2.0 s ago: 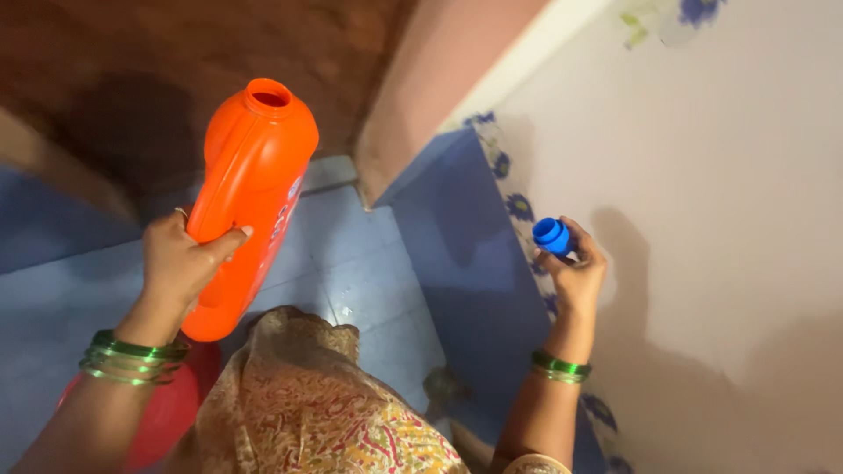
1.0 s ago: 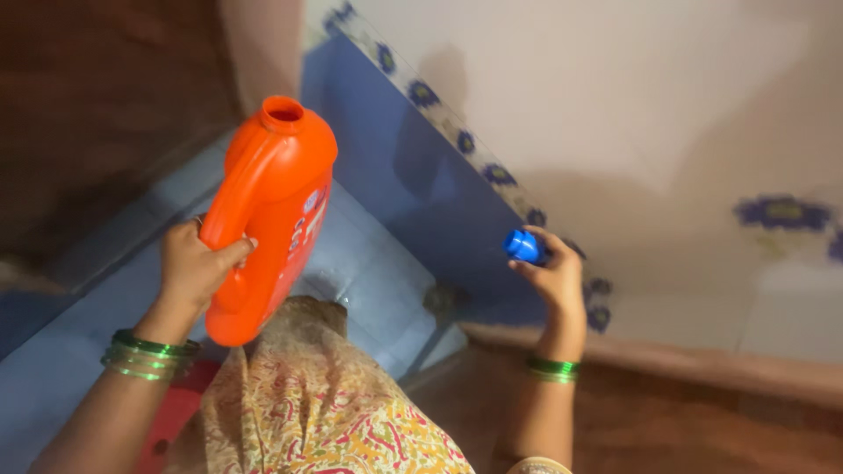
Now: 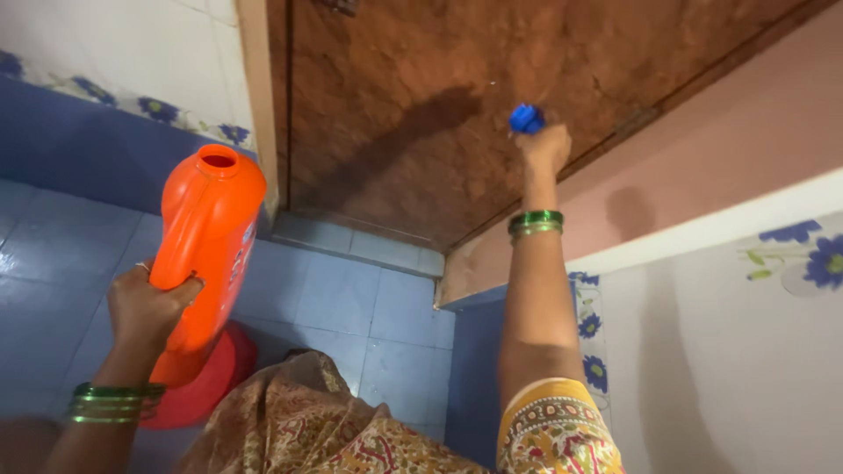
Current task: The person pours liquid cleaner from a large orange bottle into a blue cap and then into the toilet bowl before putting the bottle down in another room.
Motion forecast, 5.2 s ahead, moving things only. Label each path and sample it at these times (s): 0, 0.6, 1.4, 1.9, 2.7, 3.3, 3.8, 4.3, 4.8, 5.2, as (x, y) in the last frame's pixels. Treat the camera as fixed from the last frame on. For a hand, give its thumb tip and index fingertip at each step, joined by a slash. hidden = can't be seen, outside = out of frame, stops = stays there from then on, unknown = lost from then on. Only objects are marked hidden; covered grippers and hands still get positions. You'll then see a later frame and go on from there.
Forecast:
large orange bottle: (207, 261) (200, 261) (53, 315) outside outside outside outside outside outside (466, 471)
blue bottle cap: (527, 120) (552, 127) (254, 145) outside outside outside outside outside outside outside
left hand: (199, 279)/(180, 272) (187, 286)/(172, 278) (52, 350)/(40, 343) outside outside outside outside outside outside (471, 453)/(488, 460)
right hand: (509, 128)/(533, 113) (539, 135)/(565, 123) (253, 164)/(248, 122) outside outside outside outside outside outside outside

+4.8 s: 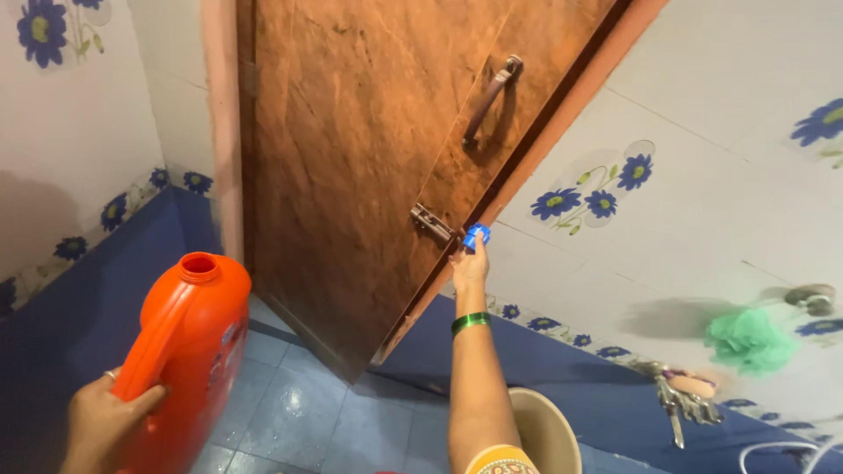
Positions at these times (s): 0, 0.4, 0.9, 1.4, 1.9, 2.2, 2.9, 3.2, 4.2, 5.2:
large orange bottle: (184, 366) (160, 399) (141, 412) (77, 431) (47, 434) (63, 430) (53, 454) (82, 445) (261, 358) (194, 393)
blue bottle cap: (477, 237) (465, 242) (438, 247) (352, 222) (405, 217) (423, 233) (411, 220) (415, 274) (500, 353) (305, 236)
brown wooden door with handle and latch: (375, 165) (375, 178) (341, 195) (265, 182) (126, 186) stops
left hand: (161, 388)/(149, 367) (144, 417)/(123, 402) (121, 433)/(99, 434) (60, 454)/(34, 465) (33, 458)/(13, 461) (39, 455)/(30, 464) outside (67, 465)/(54, 464) (243, 373)/(241, 364) (179, 412)/(167, 394)
right hand: (481, 234)/(473, 229) (470, 238)/(463, 238) (419, 252)/(441, 238) (351, 222)/(366, 206) (395, 236)/(407, 221) (415, 249)/(430, 229) (392, 227)/(416, 216) (405, 281)/(426, 269) (476, 351)/(500, 349) (306, 258)/(316, 230)

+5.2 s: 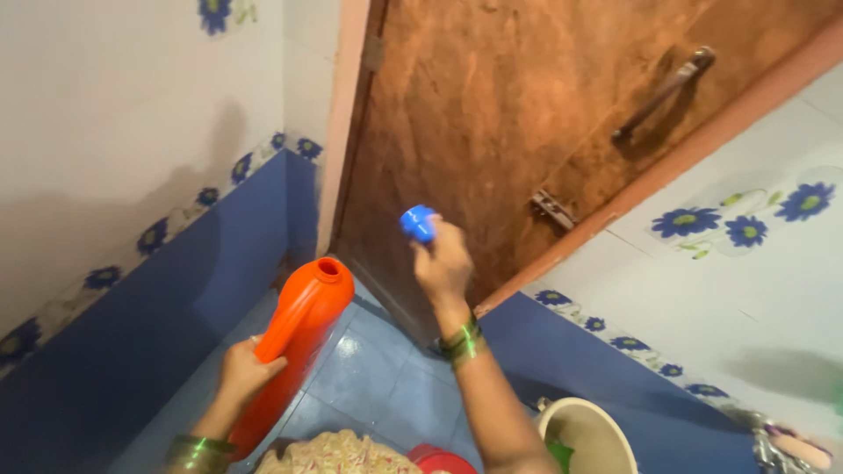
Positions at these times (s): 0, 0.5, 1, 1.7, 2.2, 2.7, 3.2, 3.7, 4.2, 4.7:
large orange bottle: (295, 345) (266, 331) (263, 337) (275, 345) (297, 353) (342, 348) (366, 362) (411, 385) (507, 398) (553, 424)
blue bottle cap: (420, 224) (337, 236) (323, 252) (343, 283) (388, 318) (432, 338) (452, 379) (510, 418) (585, 364) (605, 374)
left hand: (282, 360)/(273, 342) (259, 353)/(243, 330) (264, 352)/(253, 328) (280, 360)/(266, 327) (316, 362)/(313, 339) (354, 357)/(357, 336) (375, 370)/(383, 355) (440, 399)/(447, 389) (516, 411)/(512, 394) (609, 258)/(614, 238)
right hand: (417, 245)/(432, 220) (344, 246)/(347, 224) (333, 255)/(331, 232) (347, 294)/(352, 266) (384, 298)/(405, 303) (441, 315)/(450, 326) (469, 360)/(472, 376) (525, 404)/(526, 423) (531, 410)/(505, 412) (547, 421)/(548, 414)

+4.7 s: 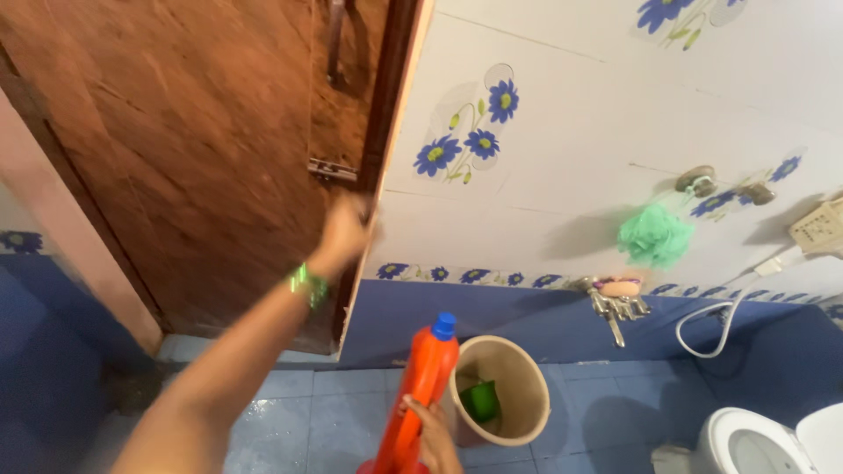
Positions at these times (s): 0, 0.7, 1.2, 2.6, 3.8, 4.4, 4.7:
large orange bottle: (419, 398) (402, 417) (380, 421) (294, 353) (248, 303) (204, 296) (204, 296)
blue bottle cap: (444, 325) (428, 326) (387, 322) (265, 243) (191, 231) (182, 239) (182, 239)
brown wooden door with handle and latch: (211, 158) (205, 163) (159, 221) outside stops
left hand: (378, 225)/(373, 205) (323, 77)/(314, 60) (238, 313)/(231, 309) (249, 314)/(249, 301) (204, 297)/(188, 289) (212, 307)/(192, 296) (211, 303)/(208, 282)
right hand: (411, 399)/(413, 391) (401, 395)/(397, 394) (370, 392)/(367, 396) (251, 312)/(243, 309) (215, 278)/(213, 270) (223, 292)/(231, 278) (242, 305)/(253, 290)

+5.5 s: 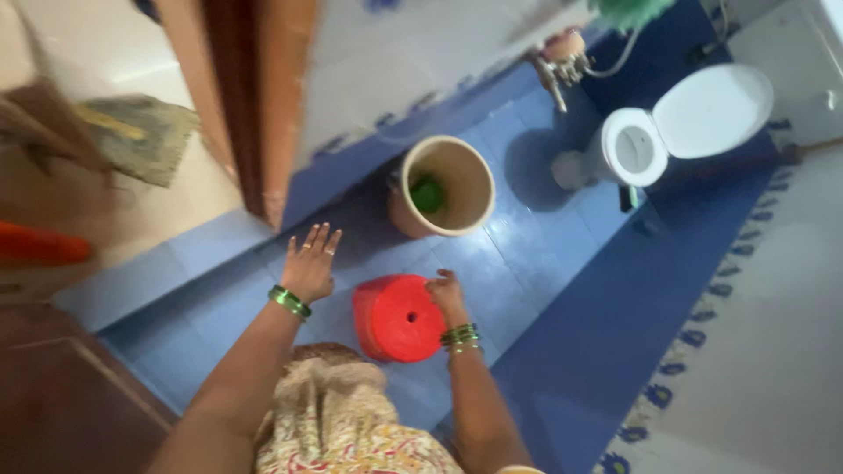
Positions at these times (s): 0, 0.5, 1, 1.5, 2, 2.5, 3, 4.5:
red plastic stool: (402, 317) (402, 317) (398, 331) (354, 335) (257, 288) (180, 234) (178, 200) (159, 166)
left hand: (325, 275)/(337, 230) (371, 319)/(383, 292) (346, 331)/(360, 308) (308, 319)/(311, 293) (185, 307)/(126, 287) (78, 273)/(3, 284) outside (19, 165)/(3, 179)
right hand: (424, 277)/(436, 264) (418, 319)/(420, 313) (393, 310)/(398, 309) (350, 316)/(356, 315) (217, 298)/(223, 292) (111, 235)/(123, 227) (90, 189)/(108, 173) (120, 172)/(121, 159)

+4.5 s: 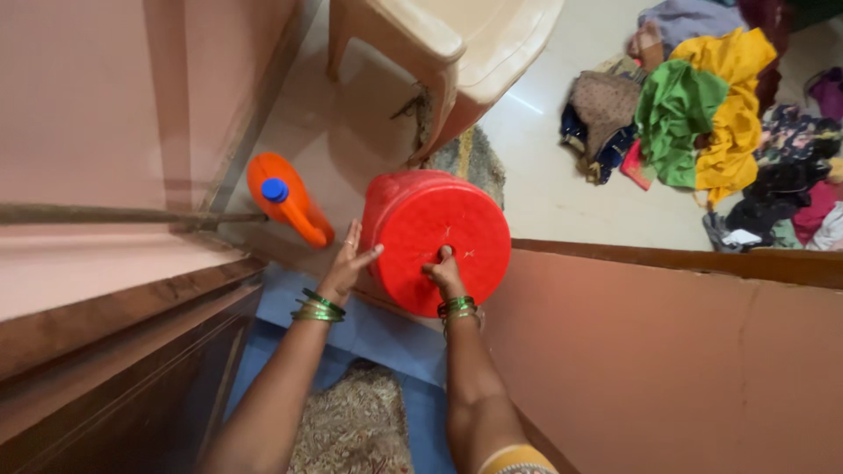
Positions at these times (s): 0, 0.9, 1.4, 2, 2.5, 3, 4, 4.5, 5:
brown wooden door with handle and latch: (132, 402) (132, 402) (132, 402) (132, 402) (132, 402) hidden (446, 253) stops
left hand: (380, 248)/(355, 219) (431, 422)/(443, 352) outside outside unknown
right hand: (420, 264)/(432, 250) outside outside outside outside unknown

